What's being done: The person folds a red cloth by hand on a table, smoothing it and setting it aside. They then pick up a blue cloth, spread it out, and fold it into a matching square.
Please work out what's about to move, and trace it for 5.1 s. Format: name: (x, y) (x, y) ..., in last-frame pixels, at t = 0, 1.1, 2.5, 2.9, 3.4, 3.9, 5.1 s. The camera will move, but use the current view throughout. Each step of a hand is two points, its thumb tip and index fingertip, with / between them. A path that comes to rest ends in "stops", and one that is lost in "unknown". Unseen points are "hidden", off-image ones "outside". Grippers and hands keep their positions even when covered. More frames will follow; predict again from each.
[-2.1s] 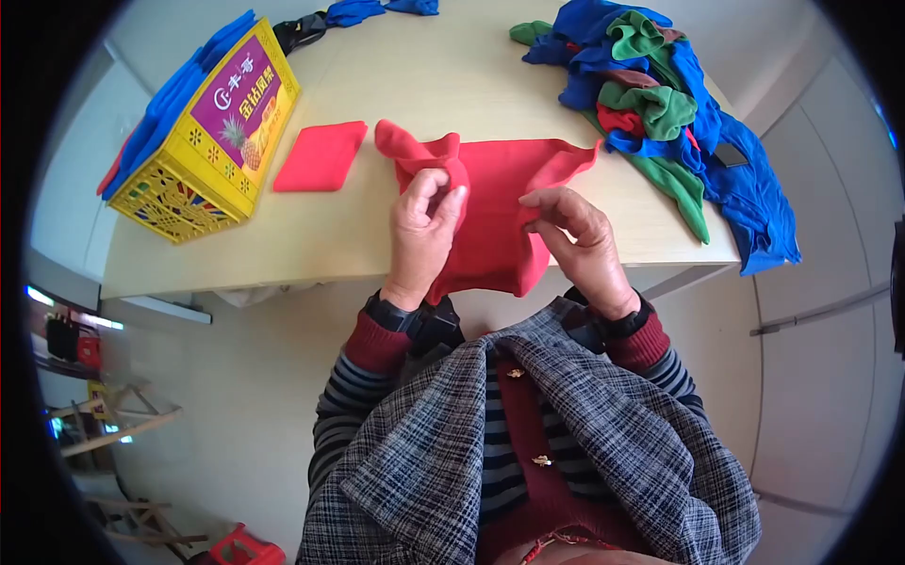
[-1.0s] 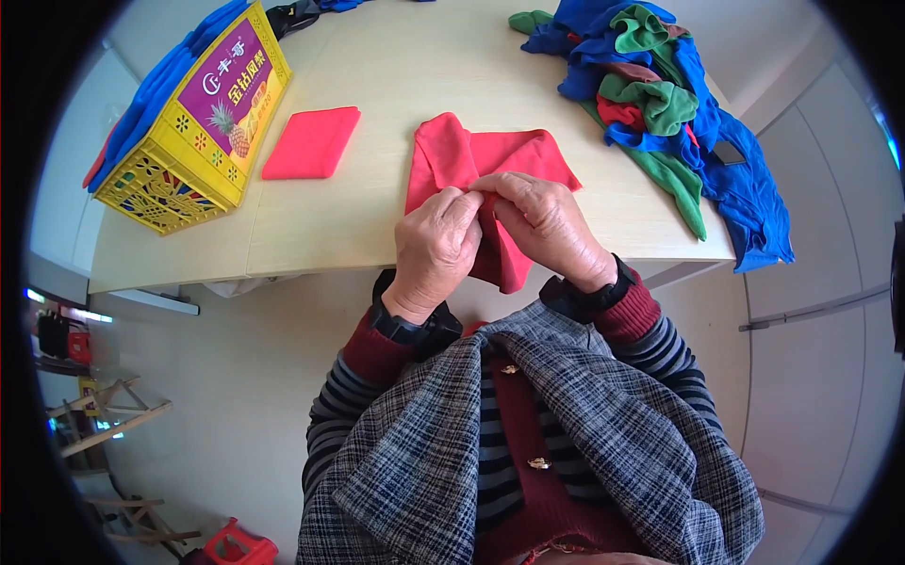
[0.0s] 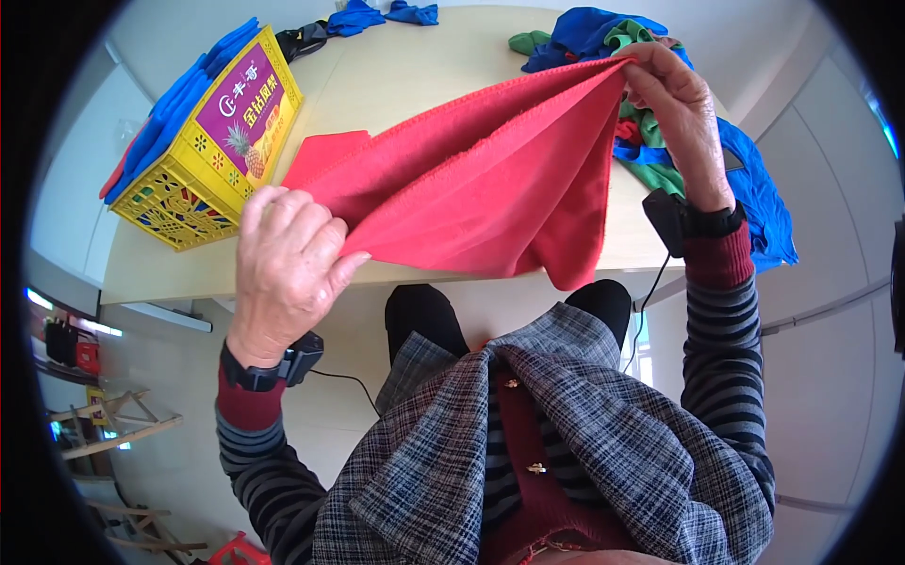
red cloth: (488, 184) (523, 207) (531, 234) (538, 221) (524, 191) (513, 180) (564, 118)
left hand: (343, 249)/(337, 233) (383, 293)/(384, 277) (414, 382)/(398, 352) (392, 323)/(374, 305) (328, 229)/(318, 218) (294, 191)/(298, 172) (417, 13)/(412, 16)
right hand: (628, 69)/(612, 56) (676, 69)/(658, 53) (657, 74)/(643, 63) (678, 80)/(662, 67) (692, 85)/(675, 69) (683, 84)/(666, 72) (713, 76)/(705, 72)

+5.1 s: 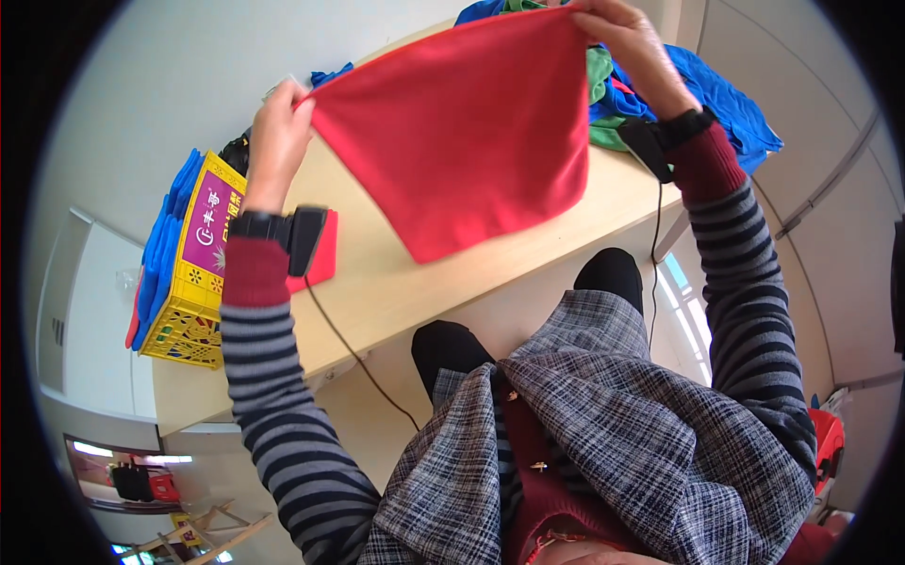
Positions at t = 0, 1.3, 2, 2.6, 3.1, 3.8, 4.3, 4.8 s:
red cloth: (467, 130) (458, 215) (444, 225) (443, 219) (444, 219) (462, 223) stops
left hand: (311, 100)/(309, 105) (409, 311)/(405, 305) (423, 316)/(408, 308) (495, 270)/(480, 271) (498, 265)/(485, 264) (474, 281)/(473, 274) (479, 295)/(478, 289) (434, 252)/(425, 238)
right hand: (580, 14)/(571, 16) (529, 234)/(521, 224) (550, 240)/(535, 232) (547, 220)/(539, 217) (546, 217)/(540, 213) (560, 229)/(550, 223) (570, 240)/(561, 234) (514, 239)/(505, 218)

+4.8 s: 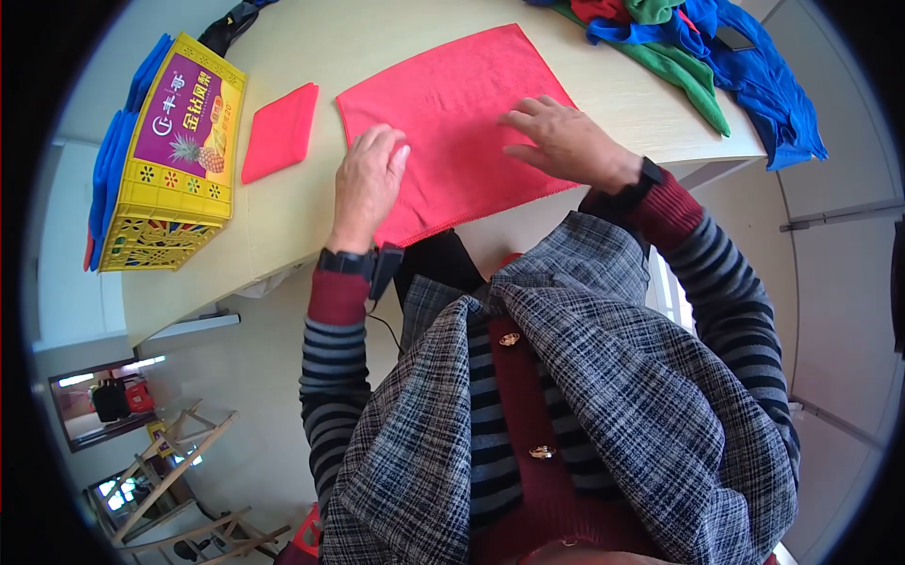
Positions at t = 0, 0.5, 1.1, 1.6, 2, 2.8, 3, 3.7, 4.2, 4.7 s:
red cloth: (452, 130) (458, 129) (461, 133) (457, 110) (444, 106) (455, 117) (456, 117) (462, 122) stops
left hand: (411, 152)/(403, 134) (380, 148)/(364, 115) (401, 109)/(381, 83) (402, 88)/(382, 67) (414, 170)/(403, 131) (454, 200)/(451, 186) (452, 196)/(451, 187) (468, 200)/(461, 191) (566, 171)/(564, 163) (564, 164)/(567, 155)
right hand: (514, 153)/(508, 126) (508, 206)/(484, 176) (471, 73)/(475, 44) (472, 64)/(474, 36) (480, 137)/(468, 98) (572, 170)/(562, 151) (587, 167)/(578, 148) (587, 165)/(581, 147) (592, 182)/(593, 163) (585, 171)/(587, 158)

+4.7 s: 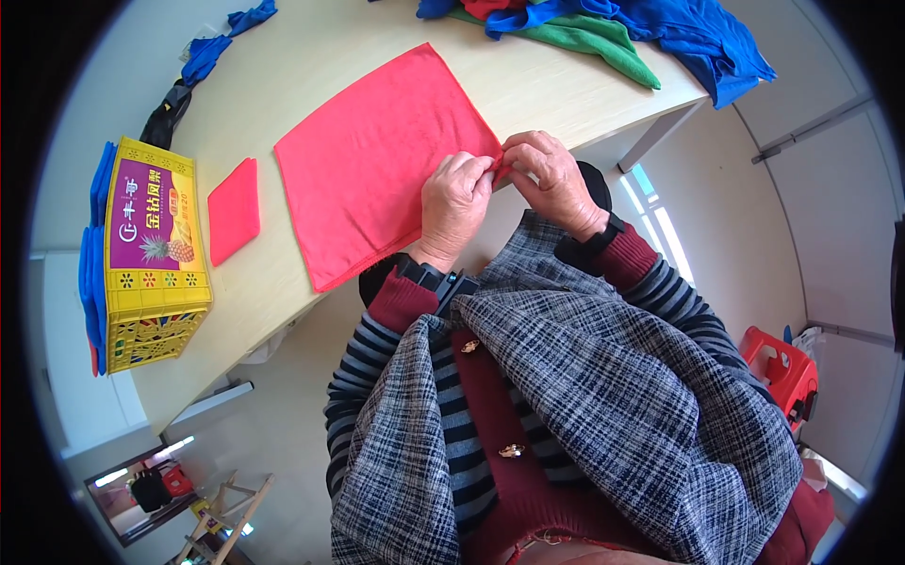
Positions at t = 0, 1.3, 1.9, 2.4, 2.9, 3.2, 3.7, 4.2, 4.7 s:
red cloth: (382, 161) (373, 162) (370, 169) (364, 160) (287, 157) (330, 162) (317, 84) (366, 148) (370, 163)
left hand: (489, 174)/(489, 164) (349, 265)/(345, 259) (328, 299)/(317, 288) (321, 286)/(313, 279) (140, 256)/(127, 255) (154, 203)/(146, 204) (244, 214)/(239, 210) (314, 276)/(311, 269) (320, 283)/(314, 274)
right hand: (512, 175)/(509, 161) (521, 161)/(509, 153) (523, 158)/(512, 149) (514, 142)/(502, 134) outside outside (471, 48)/(466, 44) (516, 145)/(507, 139) (496, 168)/(487, 158)

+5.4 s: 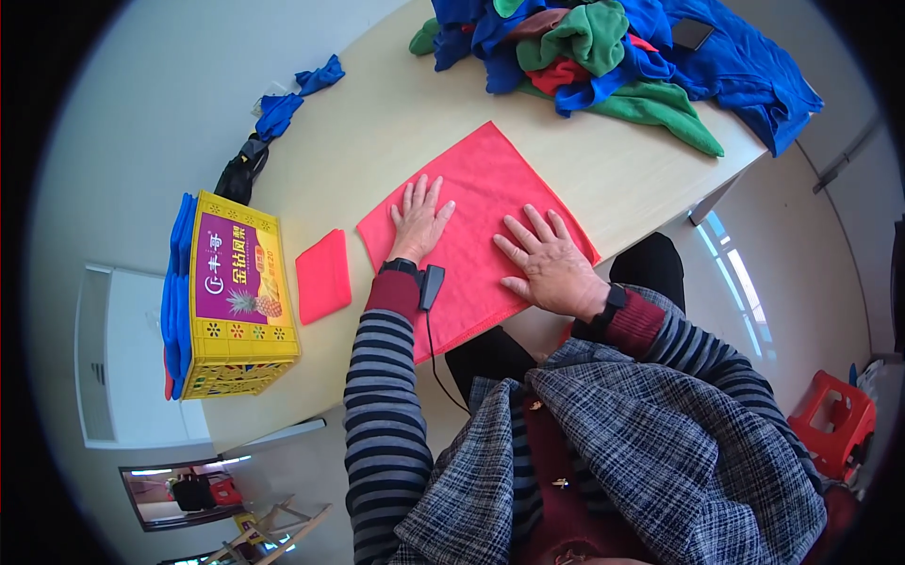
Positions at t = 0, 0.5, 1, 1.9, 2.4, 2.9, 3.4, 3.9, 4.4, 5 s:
red cloth: (474, 233) (478, 229) (471, 235) (467, 275) (461, 240) (455, 241) (466, 238) (461, 238) (470, 262) (462, 279)
left hand: (457, 206)/(438, 178) (489, 178)/(469, 148) (466, 290)/(435, 240) (404, 372)/(398, 368) (382, 268)/(380, 268) (435, 300)/(414, 277) (431, 298)/(412, 271) (400, 286)/(374, 278) (406, 306)/(397, 297) (388, 329)/(390, 313)

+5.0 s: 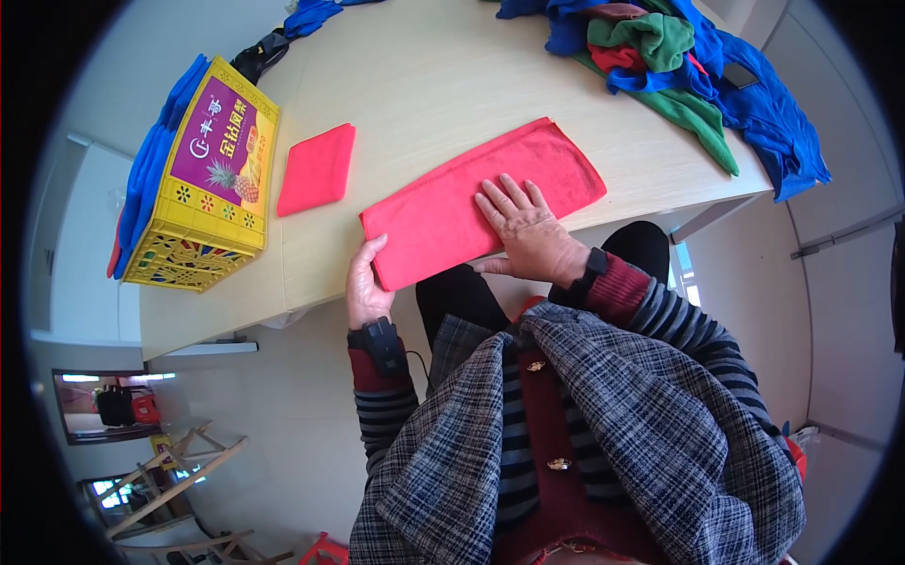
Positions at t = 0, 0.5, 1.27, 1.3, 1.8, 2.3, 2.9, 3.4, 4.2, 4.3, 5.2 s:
red cloth: (474, 202) (472, 175) (507, 174) (507, 173) (503, 174) (500, 179) (495, 178) stops
left hand: (379, 234)/(382, 221) (433, 138)/(414, 111) (509, 144)/(497, 126) (494, 150)/(484, 133) (480, 211)/(464, 179) (488, 219)/(470, 180) (470, 189)/(453, 158) (474, 192)/(454, 159) (489, 216)/(485, 190) (485, 216)/(482, 189) (478, 237)/(479, 198)
right hand: (475, 263)/(478, 195) (460, 271)/(454, 212) (502, 292)/(480, 246) (499, 289)/(479, 242) (494, 283)/(480, 237) (470, 188)/(476, 149) (497, 189)/(504, 146) (495, 208)/(491, 167) (517, 207)/(500, 174) (515, 206)/(500, 176) (532, 194)/(518, 160)

